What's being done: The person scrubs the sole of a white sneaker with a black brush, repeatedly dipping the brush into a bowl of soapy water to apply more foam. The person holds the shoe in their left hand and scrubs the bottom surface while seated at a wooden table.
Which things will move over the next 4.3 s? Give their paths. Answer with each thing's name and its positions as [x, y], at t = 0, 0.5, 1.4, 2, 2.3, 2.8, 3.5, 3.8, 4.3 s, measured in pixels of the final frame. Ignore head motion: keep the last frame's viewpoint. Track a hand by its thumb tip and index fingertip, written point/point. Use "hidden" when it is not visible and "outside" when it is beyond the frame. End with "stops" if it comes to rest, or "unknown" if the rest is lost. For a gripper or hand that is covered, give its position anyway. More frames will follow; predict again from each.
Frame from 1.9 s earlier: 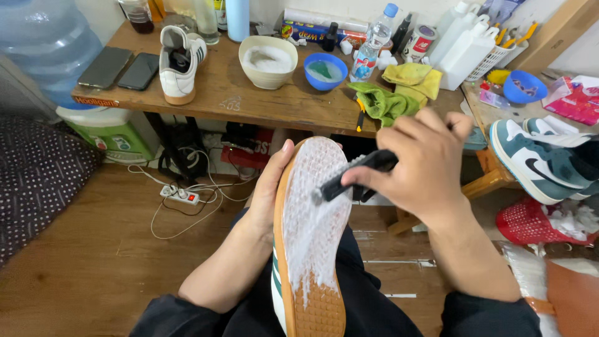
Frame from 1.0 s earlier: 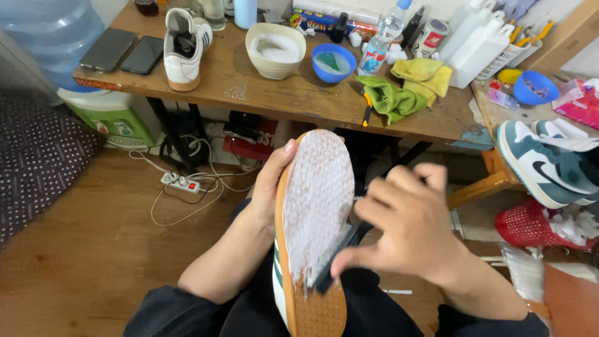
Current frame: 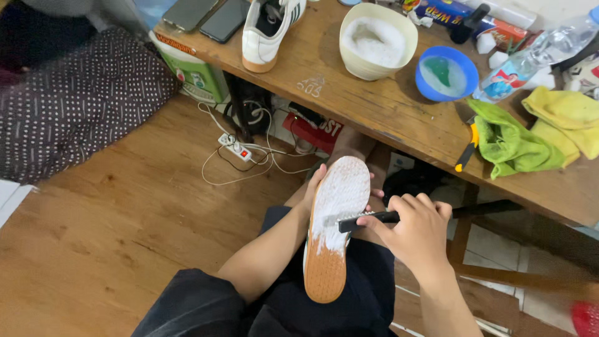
white sneaker with green stripes and gum sole: [333, 227] [339, 240] [336, 239] [336, 238] [333, 242] [353, 161] [368, 124] [369, 128] [367, 130]
black scrub brush: [367, 220] [354, 238] [358, 253] [368, 235] [369, 223] [428, 82] [390, 43] [391, 43] [412, 23]
left hand: [320, 168]/[377, 176] [338, 179]/[373, 191] [330, 183]/[377, 192] [330, 180]/[376, 189] [328, 184]/[367, 189] [310, 119]/[364, 101] [312, 110]/[353, 79] stops
right hand: [359, 225]/[394, 223] [334, 250]/[371, 237] [335, 266]/[373, 251] [349, 242]/[389, 240] [349, 232]/[391, 229] [432, 97]/[457, 85] [407, 55]/[403, 48] [409, 54]/[405, 51] [431, 39]/[429, 37]

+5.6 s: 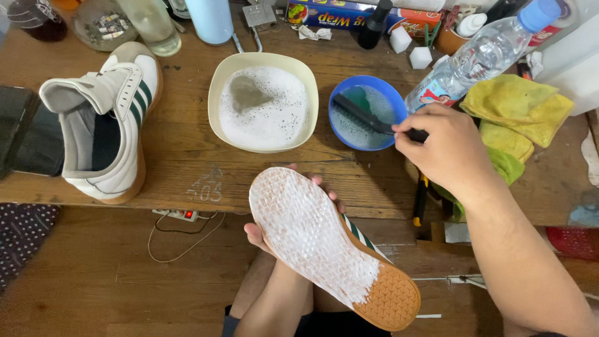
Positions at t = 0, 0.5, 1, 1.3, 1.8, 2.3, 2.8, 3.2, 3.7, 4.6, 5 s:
white sneaker with green stripes and gum sole: [327, 248] [324, 249] [316, 254] [302, 293] [288, 336] outside outside outside outside [284, 329] [285, 326]
black scrub brush: [376, 123] [396, 105] [404, 102] [394, 161] [302, 312] [293, 318] [295, 301] [293, 320] [296, 319] outside [316, 324]
left hand: [250, 234]/[292, 173] [249, 235]/[291, 175] [244, 226]/[294, 174] [243, 230]/[310, 215] [266, 269]/[316, 263] [272, 267]/[323, 268] [271, 282]/[318, 276] [266, 264]/[313, 272] [264, 257]/[311, 260] stops
right hand: [402, 142]/[396, 137] [423, 126]/[415, 121] [418, 129]/[422, 106] [424, 182]/[418, 158] outside/[308, 286] outside/[297, 293] outside/[306, 276] outside/[304, 293] outside/[313, 293] outside outside/[332, 307]

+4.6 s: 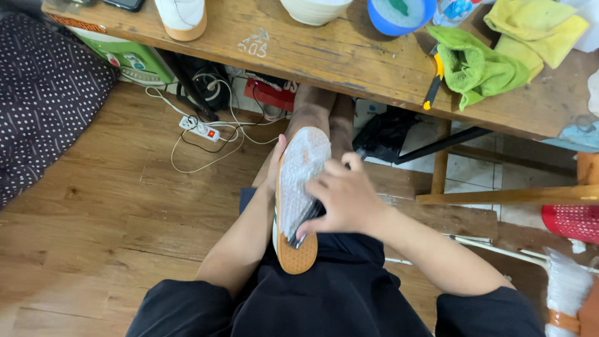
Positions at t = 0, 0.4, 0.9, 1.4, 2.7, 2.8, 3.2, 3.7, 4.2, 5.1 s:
white sneaker with green stripes and gum sole: [297, 198] [298, 198] [296, 202] [298, 204] [297, 201] [296, 201] [298, 204] [303, 207] stops
black scrub brush: [310, 218] [329, 178] [329, 185] [321, 202] [324, 196] [313, 225] [338, 173] [348, 146] stops
left hand: [289, 133]/[328, 144] [287, 136]/[327, 147] [287, 136]/[327, 145] [286, 137]/[326, 145] [285, 145]/[329, 156] [283, 142]/[328, 154] [285, 139]/[331, 154] [294, 144]/[335, 153] [298, 146]/[338, 158] [287, 144]/[337, 156]
right hand: [296, 244]/[318, 201] [310, 199]/[344, 170] [311, 203]/[346, 179] [304, 227]/[333, 192] [305, 221]/[336, 187] [302, 241]/[327, 202] [319, 187]/[356, 168] [326, 163]/[362, 142] [318, 162]/[355, 140] [317, 160]/[354, 142]

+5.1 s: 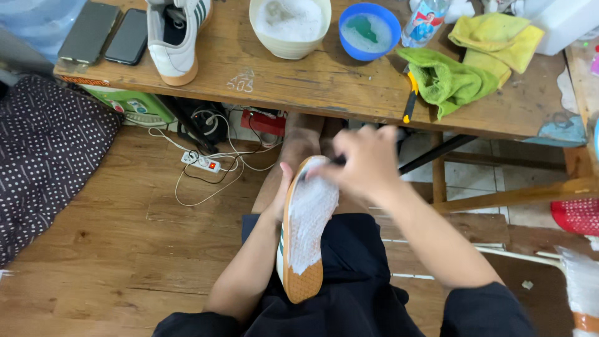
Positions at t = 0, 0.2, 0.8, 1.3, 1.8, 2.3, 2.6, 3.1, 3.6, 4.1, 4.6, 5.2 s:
white sneaker with green stripes and gum sole: [304, 229] [303, 228] [299, 229] [300, 224] [296, 226] [293, 226] [292, 226] [293, 227] [293, 227] [294, 226] [288, 219] [289, 151]
black scrub brush: [331, 164] [324, 177] [334, 181] [340, 180] [345, 189] [344, 197] [344, 197] [351, 200] [353, 200] [347, 198] [358, 200] [347, 112]
left hand: [280, 168]/[330, 175] [278, 170]/[328, 176] [283, 168]/[326, 179] [283, 172]/[322, 175] [284, 164]/[328, 181] [284, 168]/[328, 184] [274, 168]/[321, 176] [265, 173]/[313, 171] [264, 169]/[312, 164] [264, 175]/[309, 167] [249, 164]/[299, 157] [236, 109]/[288, 93]
right hand: [307, 180]/[341, 160] [308, 183]/[341, 165] [311, 202]/[344, 179] [324, 194]/[355, 177] [349, 187]/[357, 200] [344, 195]/[353, 205] [346, 196]/[355, 204] [355, 197]/[362, 205] [358, 199]/[361, 206] [348, 197]/[356, 200] [361, 197]/[365, 202] [356, 113]/[364, 117]

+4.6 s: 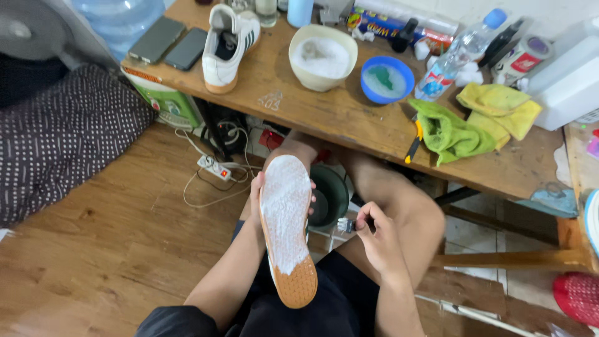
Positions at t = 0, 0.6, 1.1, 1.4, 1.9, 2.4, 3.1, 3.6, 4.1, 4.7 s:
white sneaker with green stripes and gum sole: [286, 230] [300, 169] [301, 134] [300, 135] [295, 135] [305, 134] [325, 147] [310, 165] [295, 223] [296, 259]
black scrub brush: [354, 225] [357, 144] [332, 48] [327, 60] [345, 22] [351, 47] [396, 74] [407, 62] [336, 148] [317, 213]
left hand: [262, 173]/[308, 177] [263, 124]/[309, 120] [258, 99]/[301, 84] [257, 101]/[299, 86] [255, 102]/[295, 86] [261, 93]/[308, 79] [286, 101]/[329, 91] [272, 116]/[316, 108] [268, 159]/[315, 159] [260, 183]/[319, 179]
right hand: [357, 221]/[360, 228] [365, 146]/[372, 151] [349, 62]/[345, 56] [346, 69]/[344, 68] [361, 43]/[361, 35] [365, 66]/[365, 61] [411, 91]/[410, 89] [413, 84]/[417, 77] [352, 161]/[346, 146] [308, 232]/[335, 200]

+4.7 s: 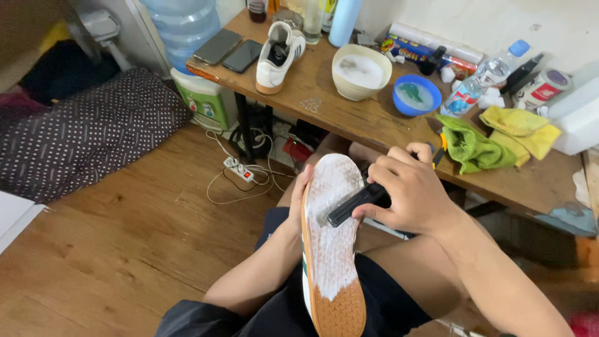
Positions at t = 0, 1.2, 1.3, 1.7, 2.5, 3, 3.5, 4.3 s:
white sneaker with green stripes and gum sole: [330, 245] [341, 272] [341, 274] [344, 277] [352, 281] [353, 280] [354, 281] [359, 285]
black scrub brush: [360, 199] [370, 273] [387, 249] [369, 316] [385, 307] [408, 246] [412, 207] [417, 200]
left hand: [305, 173]/[357, 176] [326, 197]/[366, 195] [327, 197]/[367, 195] [328, 198]/[388, 224] [340, 203]/[395, 217] [343, 203]/[391, 212] [344, 201]/[398, 208] [347, 197]/[409, 207]
right hand: [351, 214]/[377, 189] [361, 308]/[397, 259] [374, 278]/[411, 239] outside/[398, 302] outside/[408, 292] [395, 275]/[424, 232] [394, 233]/[427, 201] [397, 220]/[439, 199]

